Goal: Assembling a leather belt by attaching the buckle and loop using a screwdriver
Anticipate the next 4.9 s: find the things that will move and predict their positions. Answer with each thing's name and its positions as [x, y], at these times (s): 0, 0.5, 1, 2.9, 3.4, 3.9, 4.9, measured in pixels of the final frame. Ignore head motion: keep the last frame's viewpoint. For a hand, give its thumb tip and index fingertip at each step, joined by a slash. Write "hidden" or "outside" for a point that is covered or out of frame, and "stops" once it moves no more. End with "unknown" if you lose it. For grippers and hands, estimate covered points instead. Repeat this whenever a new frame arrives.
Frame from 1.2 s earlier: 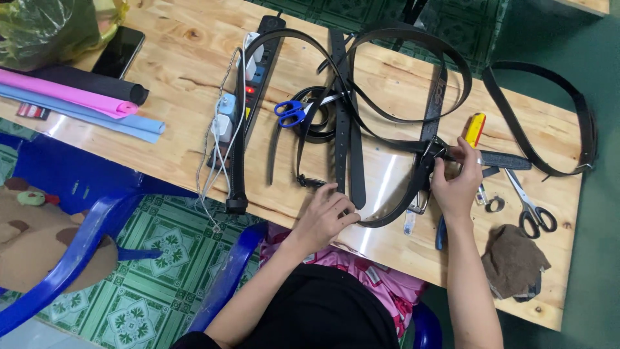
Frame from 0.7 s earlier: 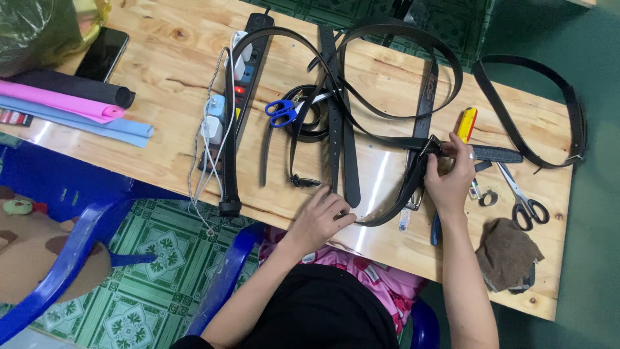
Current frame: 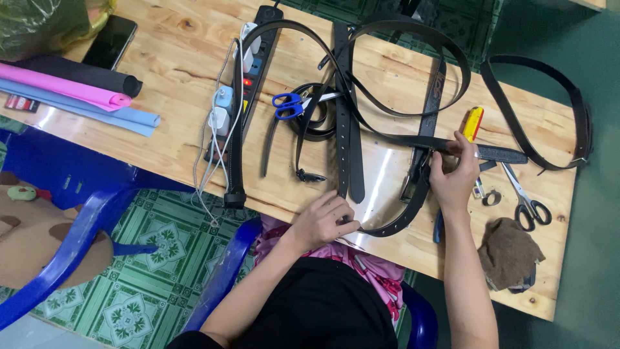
black leather belt with punched holes: [343, 184] [357, 206] [371, 211] [568, 74] [508, 107] [469, 40] [497, 48]
left hand: [354, 216]/[353, 225] [379, 246]/[375, 248] [405, 275]/[401, 274] [393, 119]/[413, 93] [387, 170]/[385, 179] [380, 187]/[378, 176] [412, 184]/[422, 154]
right hand: [437, 153]/[457, 132] [435, 154]/[454, 133] [455, 150]/[455, 141] unknown

